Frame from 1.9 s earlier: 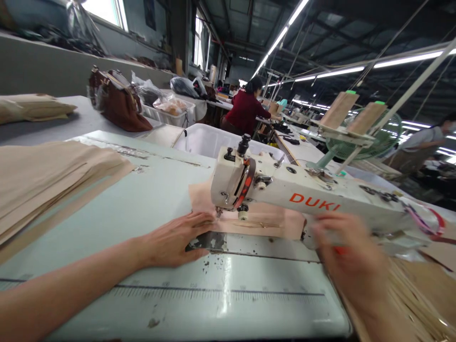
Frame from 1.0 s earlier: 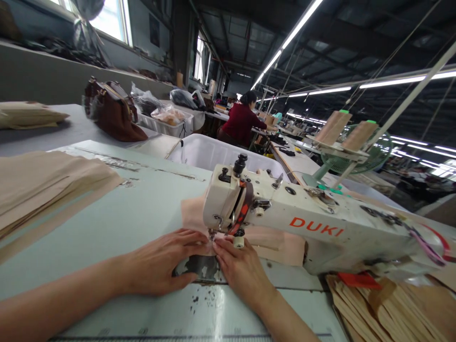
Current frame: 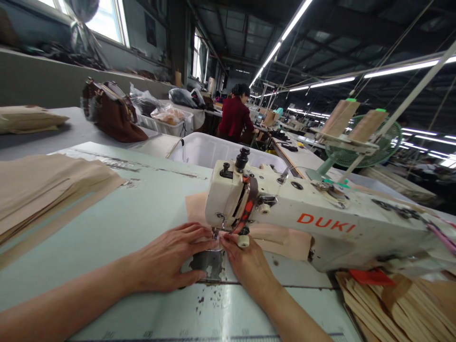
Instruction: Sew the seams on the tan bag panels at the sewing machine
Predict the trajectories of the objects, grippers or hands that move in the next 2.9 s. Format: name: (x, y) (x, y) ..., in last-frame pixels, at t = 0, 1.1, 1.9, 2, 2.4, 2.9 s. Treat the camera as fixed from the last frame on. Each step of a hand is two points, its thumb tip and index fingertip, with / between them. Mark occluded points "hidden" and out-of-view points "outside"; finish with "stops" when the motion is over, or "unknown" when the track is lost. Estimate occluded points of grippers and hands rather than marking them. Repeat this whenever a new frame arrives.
tan panel with sewn-in zipper: (255, 237) outside outside outside outside outside
right hand: (228, 246)/(219, 238) outside outside outside outside outside

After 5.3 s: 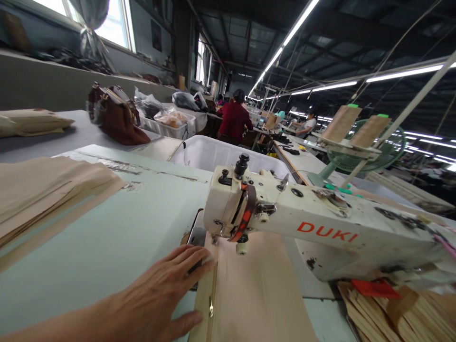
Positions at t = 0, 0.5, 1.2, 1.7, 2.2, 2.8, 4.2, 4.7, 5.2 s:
tan panel with sewn-in zipper: (253, 290) (250, 284) (251, 281) (258, 281) (254, 275) (248, 299) (259, 253) stops
left hand: (194, 314)/(218, 263) (193, 298)/(217, 263) (198, 305)/(214, 301) (182, 330)/(216, 312) (192, 312)/(214, 299) (190, 312)/(217, 299) (198, 295)/(221, 260) (205, 288)/(224, 249) (206, 288)/(224, 251)

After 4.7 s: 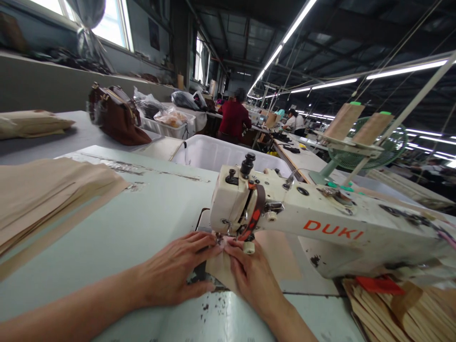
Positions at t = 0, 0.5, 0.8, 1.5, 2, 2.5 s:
tan panel with sewn-in zipper: (264, 252) (263, 252) (247, 277) (262, 311) (261, 299) (262, 300)
left hand: (211, 287)/(229, 249) (213, 287)/(230, 250) (210, 291)/(225, 255) (206, 298)/(225, 255) (207, 288)/(225, 250) (206, 287)/(225, 251)
right hand: (236, 259)/(222, 247) (238, 248)/(234, 236) (252, 258)/(253, 251) (227, 270)/(222, 246) (226, 263)/(222, 240) (226, 263)/(222, 239)

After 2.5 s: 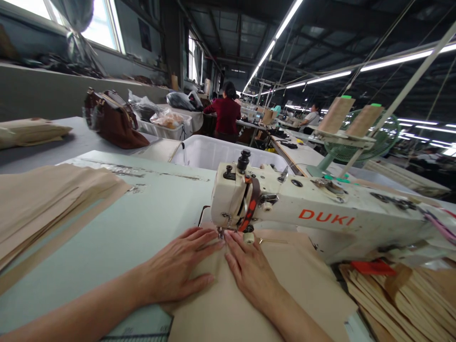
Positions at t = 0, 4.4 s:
tan panel with sewn-in zipper: (264, 287) (160, 183)
left hand: (211, 278)/(227, 244) outside/(221, 331)
right hand: (229, 255)/(224, 234) (209, 285)/(215, 281)

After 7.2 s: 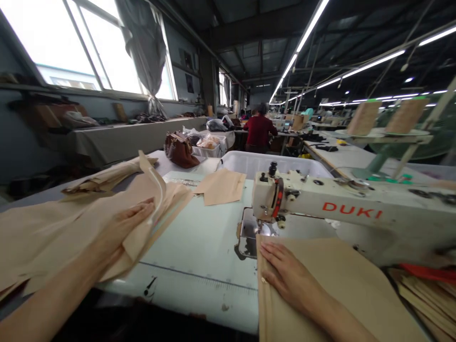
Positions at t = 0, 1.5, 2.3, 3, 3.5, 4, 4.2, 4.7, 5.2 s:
small tan fabric panel: (324, 290) (331, 293) (328, 297) (321, 278) (314, 267) (313, 262) (317, 268) (335, 299) (333, 316)
tan zipper with metal slider: (264, 290) (261, 280) (262, 286) (265, 275) (262, 269) (264, 267) (264, 269) (267, 283) (260, 291)
large tan panel with slit: (89, 226) (221, 271) (219, 285) (227, 258) (227, 250) (228, 247) (228, 252) (224, 291) (210, 312)
left hand: (154, 207)/(163, 218) (256, 244)/(255, 237) (252, 258)/(259, 245) (258, 260)/(266, 240) (256, 257)/(264, 235) (256, 258)/(265, 236) (258, 256)/(265, 235) outside (248, 318)/(258, 296)
right hand: (264, 271)/(257, 248) (268, 276)/(255, 245) (268, 272)/(255, 247) (267, 251)/(259, 238) (267, 247)/(259, 233) (268, 248)/(260, 234) (267, 245)/(259, 232) outside outside/(256, 317)

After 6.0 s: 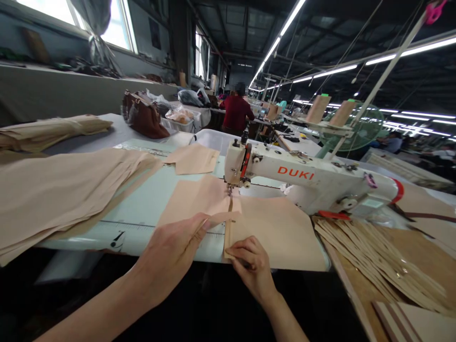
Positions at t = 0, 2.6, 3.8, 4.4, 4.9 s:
small tan fabric panel: (274, 233) (269, 212) (272, 213) (270, 205) (267, 197)
tan zipper with metal slider: (229, 231) (230, 213) (231, 209) (232, 200) (233, 195)
large tan panel with slit: (189, 214) (197, 207) (196, 205) (198, 200) (201, 189)
left hand: (210, 224)/(207, 241) (218, 237)/(231, 229) (217, 256)/(231, 219) (220, 248)/(231, 215) (226, 227)/(235, 200)
right hand: (233, 257)/(225, 253) (238, 216)/(226, 206) (234, 195)/(232, 196) (243, 201)/(236, 198) (242, 200)/(236, 199)

